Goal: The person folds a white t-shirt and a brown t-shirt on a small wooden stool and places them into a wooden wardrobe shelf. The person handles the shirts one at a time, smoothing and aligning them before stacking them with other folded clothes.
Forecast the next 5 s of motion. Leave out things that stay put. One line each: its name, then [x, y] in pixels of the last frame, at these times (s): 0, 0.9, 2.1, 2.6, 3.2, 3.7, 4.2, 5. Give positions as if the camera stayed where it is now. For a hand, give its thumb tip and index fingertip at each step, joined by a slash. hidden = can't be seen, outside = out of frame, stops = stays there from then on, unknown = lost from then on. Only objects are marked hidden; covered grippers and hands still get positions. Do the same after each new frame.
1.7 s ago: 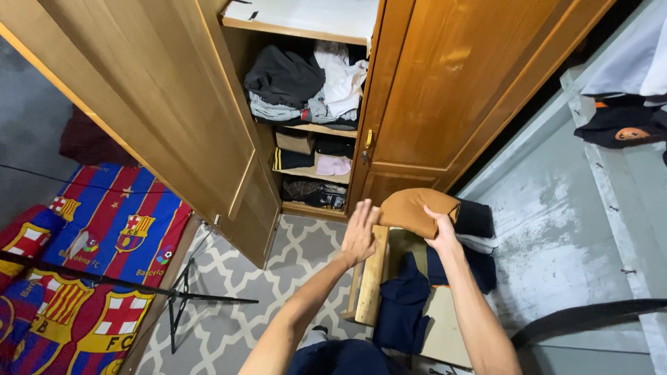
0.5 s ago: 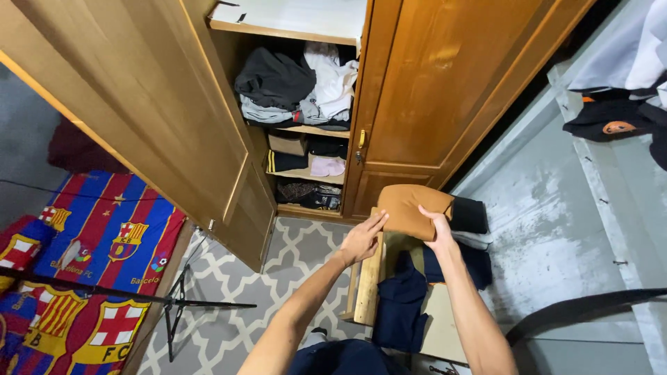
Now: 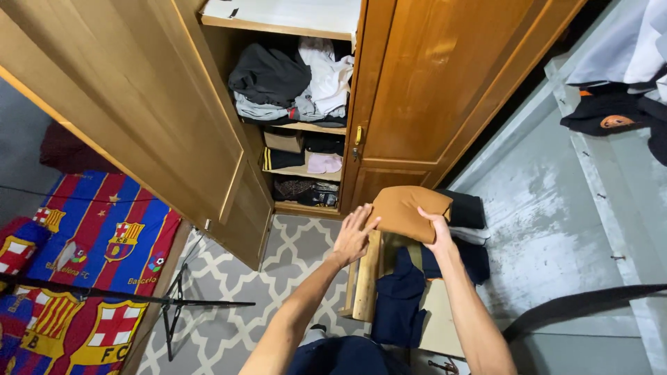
brown t-shirt: [410, 211] [410, 209] [405, 212] [404, 213] [404, 213] [401, 217] [398, 221] [382, 256]
left hand: [366, 236]/[379, 215] [366, 234]/[371, 206] [366, 206]/[375, 210] [361, 220]/[370, 213] [361, 230]/[370, 212] [373, 231]/[365, 202] [372, 236]/[372, 225] [372, 248]/[378, 239]
right hand: [415, 204]/[414, 206] [420, 200]/[417, 204] [415, 204]/[414, 206] [414, 207]/[414, 205] [413, 208]/[415, 204] [406, 206]/[409, 206] [406, 212]/[410, 216] [387, 245]/[396, 228]

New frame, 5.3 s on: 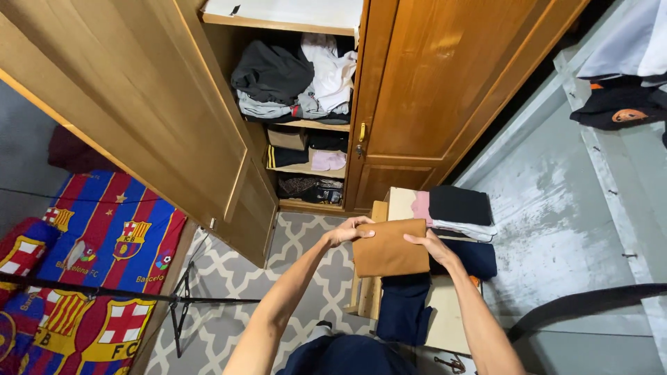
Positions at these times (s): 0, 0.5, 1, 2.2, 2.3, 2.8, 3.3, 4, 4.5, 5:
brown t-shirt: [391, 248] [404, 241] [410, 237] [405, 234] [404, 235] [403, 230] [410, 226] stops
left hand: [377, 237]/[378, 225] [391, 243]/[398, 221] [397, 239]/[407, 221] [384, 218]/[385, 220] [384, 222]/[382, 219] [395, 271]/[406, 245] [386, 251]/[389, 232] [398, 241]/[397, 240] [373, 227]/[374, 231] [368, 245]/[373, 227]
right hand: [396, 237]/[402, 228] [410, 224]/[411, 216] [419, 217]/[416, 213] [420, 212]/[420, 214] [415, 217]/[422, 218] [413, 216]/[419, 216] [421, 208]/[426, 214] [420, 211]/[421, 210] [421, 210]/[421, 212] [425, 209]/[423, 208]

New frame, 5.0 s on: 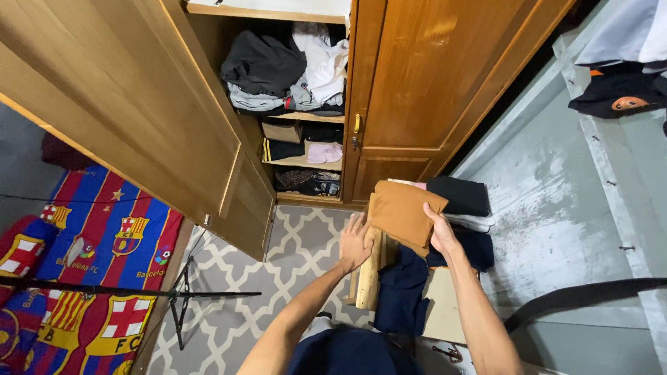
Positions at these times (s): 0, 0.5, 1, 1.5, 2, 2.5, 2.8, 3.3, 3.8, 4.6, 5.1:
brown t-shirt: [405, 214] [406, 215] [405, 219] [403, 223] [400, 228] [399, 230] [396, 235] [396, 244] [388, 246] [381, 248] [382, 247]
left hand: [364, 239]/[369, 221] [362, 212]/[369, 217] [358, 212]/[370, 216] [375, 209]/[376, 208] [378, 219]/[378, 214] [374, 218]/[374, 211] [353, 205]/[367, 216] [395, 245]/[391, 232] [391, 240]/[388, 231] [383, 244]/[381, 234] [382, 243]/[379, 235]
right hand: [420, 201]/[419, 201] [423, 203]/[420, 201] [421, 205]/[421, 205] [418, 209]/[420, 206] [410, 214]/[417, 210] [407, 216]/[415, 215] [408, 218]/[412, 217] [400, 233]/[403, 219] [404, 229]/[403, 219] stops

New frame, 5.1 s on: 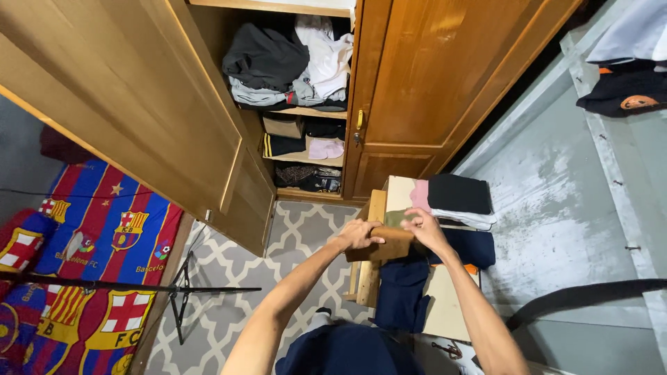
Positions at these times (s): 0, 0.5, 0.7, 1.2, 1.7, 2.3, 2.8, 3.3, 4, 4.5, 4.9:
brown t-shirt: [382, 245] [390, 241] [386, 237] [381, 241] [370, 241] [368, 232] [369, 237] [369, 224] [343, 197] [325, 186] [325, 153]
left hand: [382, 241]/[380, 232] [389, 234]/[391, 224] [385, 228]/[386, 218] [384, 236]/[382, 225] [369, 227]/[368, 223] [350, 212]/[364, 223] [354, 226]/[360, 223] [360, 213]/[363, 207] [335, 176]/[337, 181] [316, 167]/[319, 175] [316, 154]/[316, 150]
right hand: [404, 223]/[404, 213] [413, 202]/[409, 209] [429, 211]/[412, 216] [398, 224]/[400, 217] [408, 220]/[406, 210] [390, 218]/[395, 192] [391, 223]/[382, 204] [384, 210]/[381, 194] [345, 192]/[352, 174] [326, 171]/[334, 168] [326, 135]/[331, 130]

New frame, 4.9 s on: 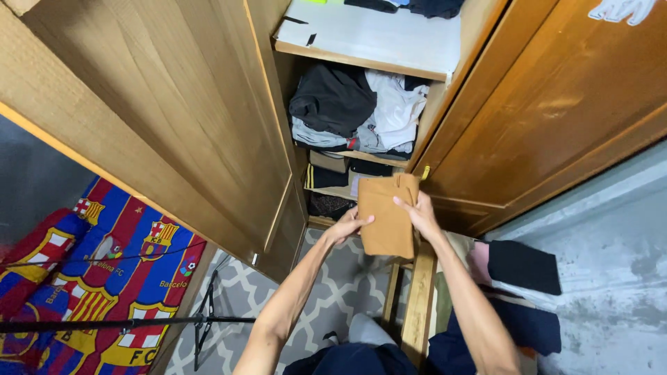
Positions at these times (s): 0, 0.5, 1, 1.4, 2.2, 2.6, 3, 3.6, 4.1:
brown t-shirt: [388, 215] [397, 87] [378, 2] outside outside outside outside outside outside
left hand: [378, 215]/[377, 207] [384, 84]/[379, 72] outside outside outside outside outside outside outside
right hand: [393, 197]/[398, 191] [415, 68]/[421, 57] outside outside outside outside outside outside outside

